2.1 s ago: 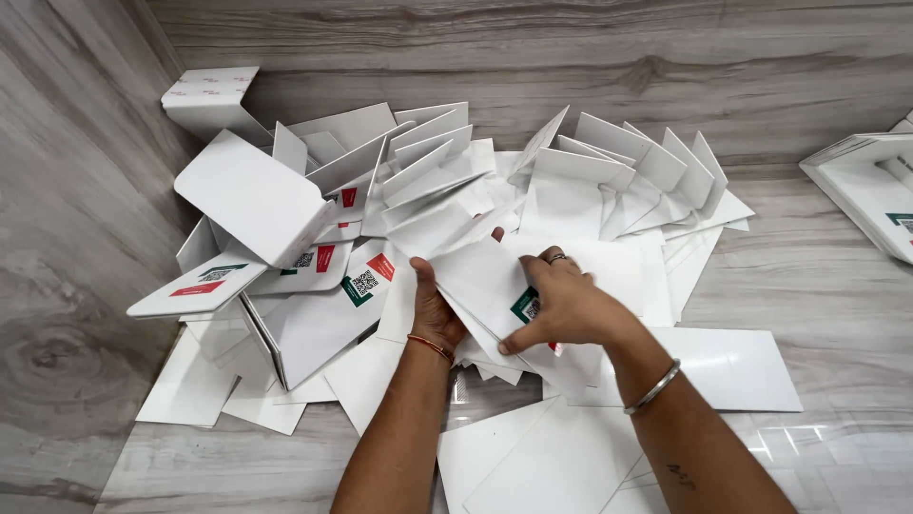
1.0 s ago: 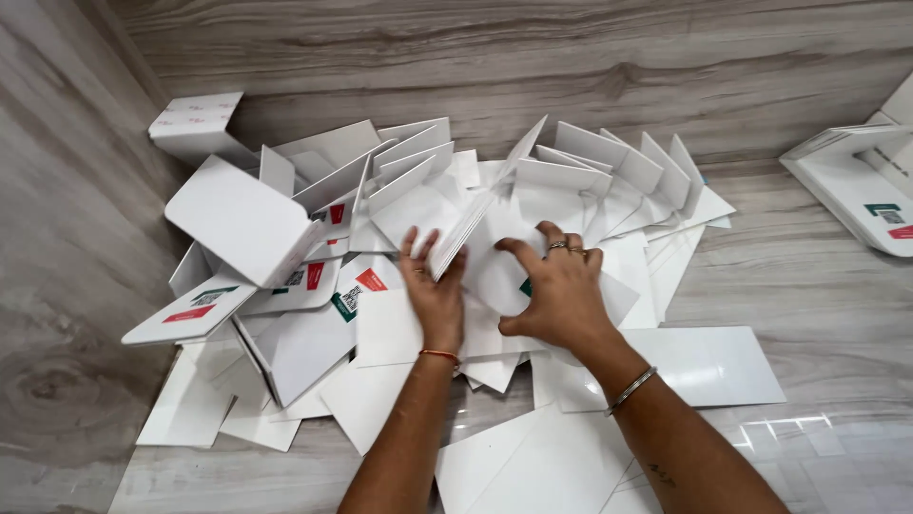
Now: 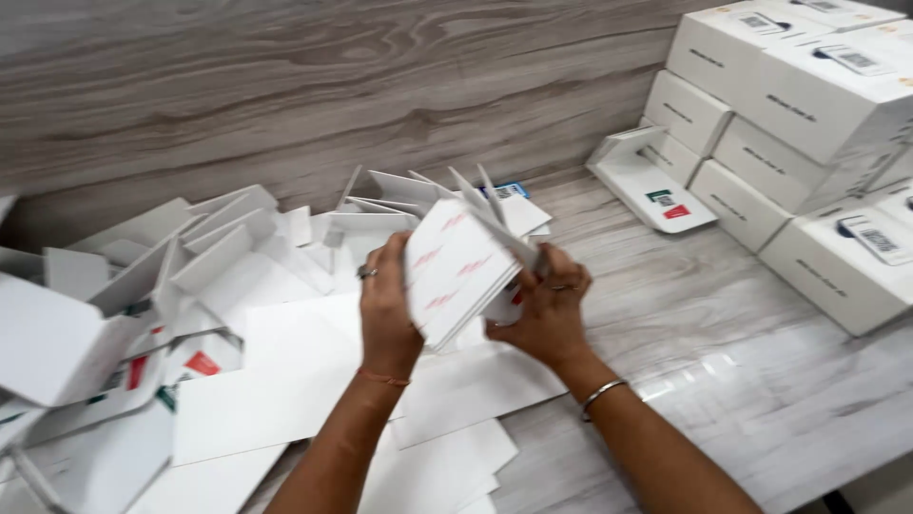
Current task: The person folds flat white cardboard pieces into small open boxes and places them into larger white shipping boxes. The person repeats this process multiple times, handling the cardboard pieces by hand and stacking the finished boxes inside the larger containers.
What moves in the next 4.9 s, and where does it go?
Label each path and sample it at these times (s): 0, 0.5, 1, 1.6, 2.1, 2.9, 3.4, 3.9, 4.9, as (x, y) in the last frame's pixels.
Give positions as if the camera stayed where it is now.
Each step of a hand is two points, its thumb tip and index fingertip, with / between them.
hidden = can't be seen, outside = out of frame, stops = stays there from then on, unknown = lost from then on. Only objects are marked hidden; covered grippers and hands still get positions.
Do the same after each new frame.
nested bunch of white L-shaped QR stands: (478, 271) (675, 221) (654, 215) (657, 200) (642, 173) stops
left hand: (438, 275)/(403, 234) (643, 250)/(627, 227) (657, 238)/(637, 219) (658, 234)/(646, 226) (689, 243)/(646, 212) (673, 240)/(632, 217) (646, 306)/(635, 272) (419, 315)/(403, 286) (180, 329)/(112, 364)
right hand: (491, 326)/(512, 256) (648, 258)/(720, 214) (669, 247)/(730, 226) (687, 253)/(732, 238) (684, 262)/(705, 237) (679, 255)/(697, 238) (646, 277)/(658, 248) (479, 361)/(476, 327) (323, 323)/(360, 293)

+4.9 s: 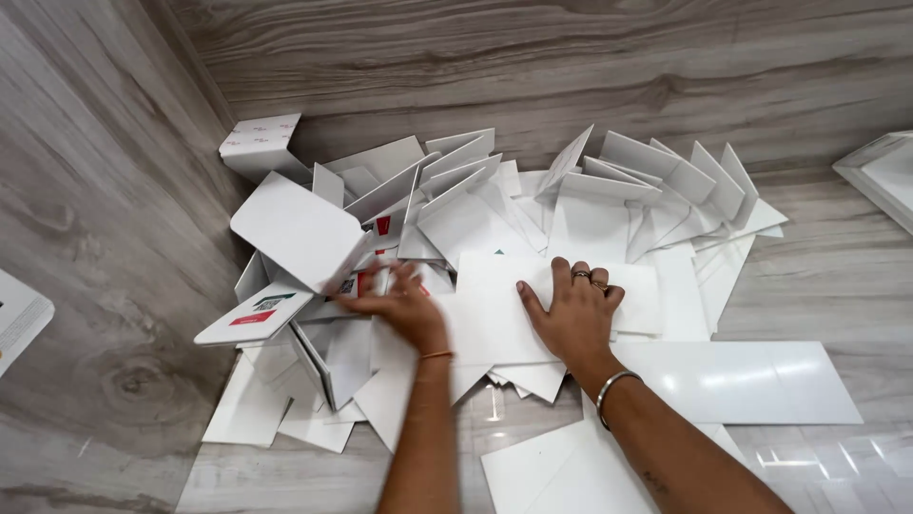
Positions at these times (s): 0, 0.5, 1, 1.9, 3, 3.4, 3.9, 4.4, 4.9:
white L-shaped QR stand: (297, 231) (300, 228) (528, 277) (545, 242) (543, 295) (539, 305) (563, 274) (563, 268) (555, 279)
white L-shaped QR stand: (261, 313) (261, 313) (261, 313) (282, 302) (502, 280) (584, 373) hidden hidden hidden
left hand: (402, 264)/(346, 281) (350, 255)/(359, 249) (430, 266)/(427, 265) (365, 269)/(305, 274) (484, 284)/(492, 258) (505, 283)/(510, 256) (476, 286)/(468, 242) (555, 314)/(483, 243) (539, 318)/(480, 237)
right hand: (522, 289)/(559, 268) (524, 292)/(556, 273) (534, 294)/(554, 277) (606, 241)/(575, 253) (592, 246)/(582, 255) (585, 248)/(589, 238) (636, 256)/(653, 251) (629, 249)/(647, 242) (625, 244)/(627, 240)

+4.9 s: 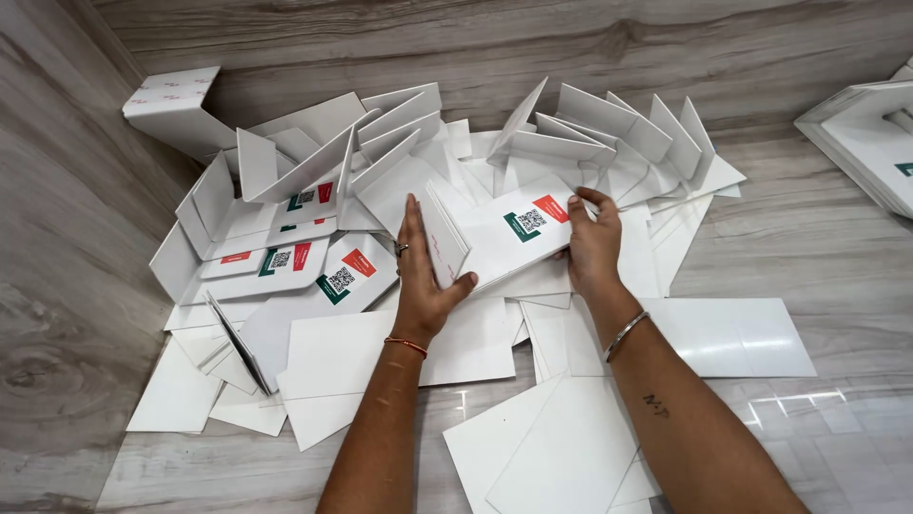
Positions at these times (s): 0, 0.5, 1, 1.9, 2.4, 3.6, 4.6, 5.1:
white L-shaped QR stand: (499, 237) (497, 238) (735, 218) outside outside (903, 153) stops
long flat white sheet: (484, 260) (484, 260) (484, 260) (484, 260) (484, 260) (484, 260) (484, 260) (518, 247)
left hand: (477, 280)/(410, 194) (460, 288)/(412, 213) (664, 262)/(627, 172) outside/(861, 193) outside/(878, 184) outside/(871, 183) (621, 248)/(625, 230) (425, 276)/(411, 256)
right hand: (574, 197)/(577, 193) (568, 198)/(565, 195) (851, 204)/(821, 205) outside outside outside (778, 266)/(801, 233) (530, 328)/(523, 312)

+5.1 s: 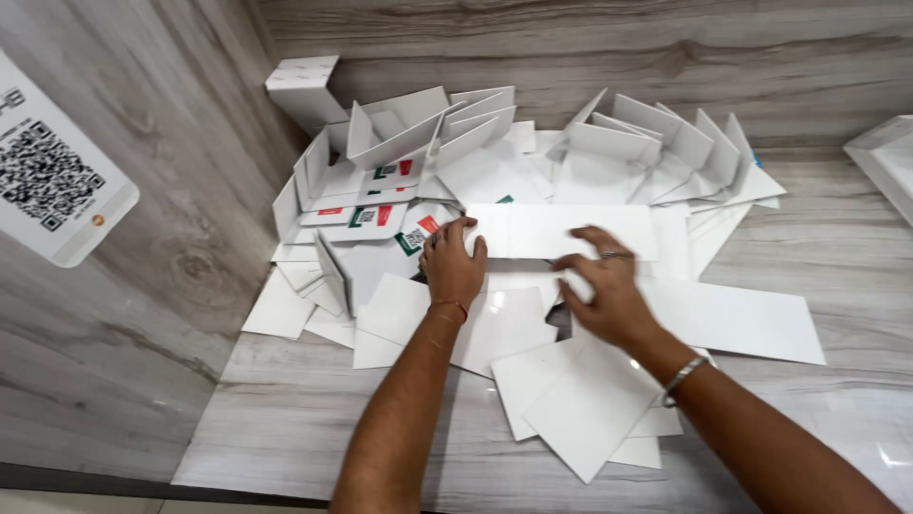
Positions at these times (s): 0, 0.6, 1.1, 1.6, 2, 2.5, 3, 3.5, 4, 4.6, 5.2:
nested bunch of white L-shaped QR stands: (374, 268) (374, 268) (375, 249) (328, 190) (559, 142) (560, 234) (555, 239) (550, 228) (547, 220) (546, 205) (545, 199)
long flat white sheet: (561, 231) (563, 240) (560, 253) (572, 270) (564, 298) stops
left hand: (481, 240)/(471, 223) (482, 241)/(466, 218) (493, 239)/(479, 210) (518, 258)/(509, 226) (502, 249)/(465, 219) (516, 254)/(495, 218) (497, 235)/(492, 221) (500, 229)/(475, 199) (488, 229)/(487, 202) (487, 222)/(471, 208) (487, 221)/(482, 219)
right hand: (562, 286)/(558, 272) (360, 293)/(376, 266) (335, 258)/(346, 266) (354, 175)/(351, 185) (602, 98)/(588, 111) (533, 266)/(537, 230) (544, 284)/(574, 226) (548, 277)/(577, 224) (539, 274)/(594, 198) (608, 231)/(626, 222) (594, 233)/(602, 221)

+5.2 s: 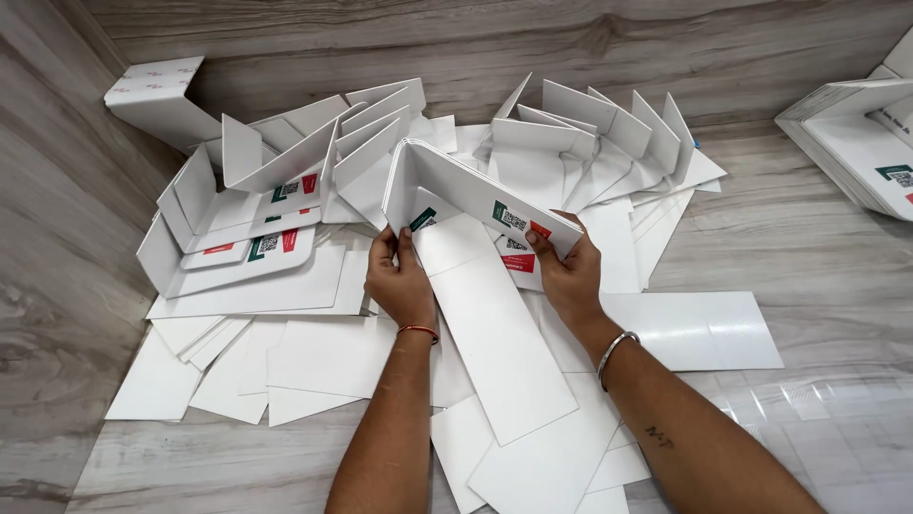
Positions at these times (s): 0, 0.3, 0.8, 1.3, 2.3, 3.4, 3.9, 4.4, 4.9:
nested bunch of white L-shaped QR stands: (471, 196) (464, 181) (479, 188) (675, 156) (896, 189) (902, 163) stops
left hand: (405, 231)/(399, 227) (402, 230)/(392, 229) (411, 231)/(393, 218) (619, 234)/(569, 182) (909, 288)/(862, 200) (912, 237)/(842, 182) (905, 238)/(842, 183) (904, 237)/(842, 183) (864, 247)/(827, 205)
right hand: (530, 233)/(538, 217) (538, 234)/(544, 222) (544, 232)/(553, 226) (709, 223)/(719, 202) outside outside outside outside (878, 244)/outside

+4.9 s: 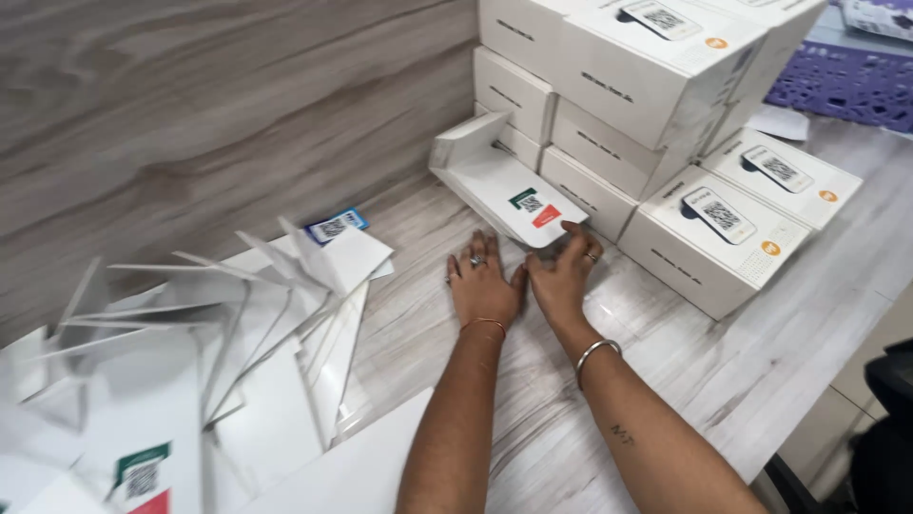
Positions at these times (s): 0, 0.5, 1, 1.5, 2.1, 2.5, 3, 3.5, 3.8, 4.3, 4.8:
white L-shaped QR stand: (140, 421) (140, 421) (140, 421) (89, 454) outside outside outside (87, 451) (87, 449) (10, 474) (1, 479)
white L-shaped QR stand: outside outside outside outside outside outside (27, 453) (92, 417) (132, 429) (105, 444) (145, 436)
left hand: (524, 263)/(488, 232) (453, 337)/(450, 300) (229, 450)/(160, 411) (177, 491)/(112, 442) (145, 484)/(148, 445) (80, 492)/(13, 471) (168, 480)/(65, 465) (221, 474)/(189, 419) (88, 489)/(27, 463) (19, 482)/outside (90, 457)/(34, 418)
right hand: (533, 256)/(569, 219) (476, 318)/(499, 270) (340, 401)/(365, 355) (187, 497)/(200, 432) (160, 501)/(171, 426) (158, 500)/(181, 428) outside/(193, 429) (207, 446)/(247, 359) (212, 438)/(230, 378) (205, 433)/(215, 370) (183, 466)/(187, 409)

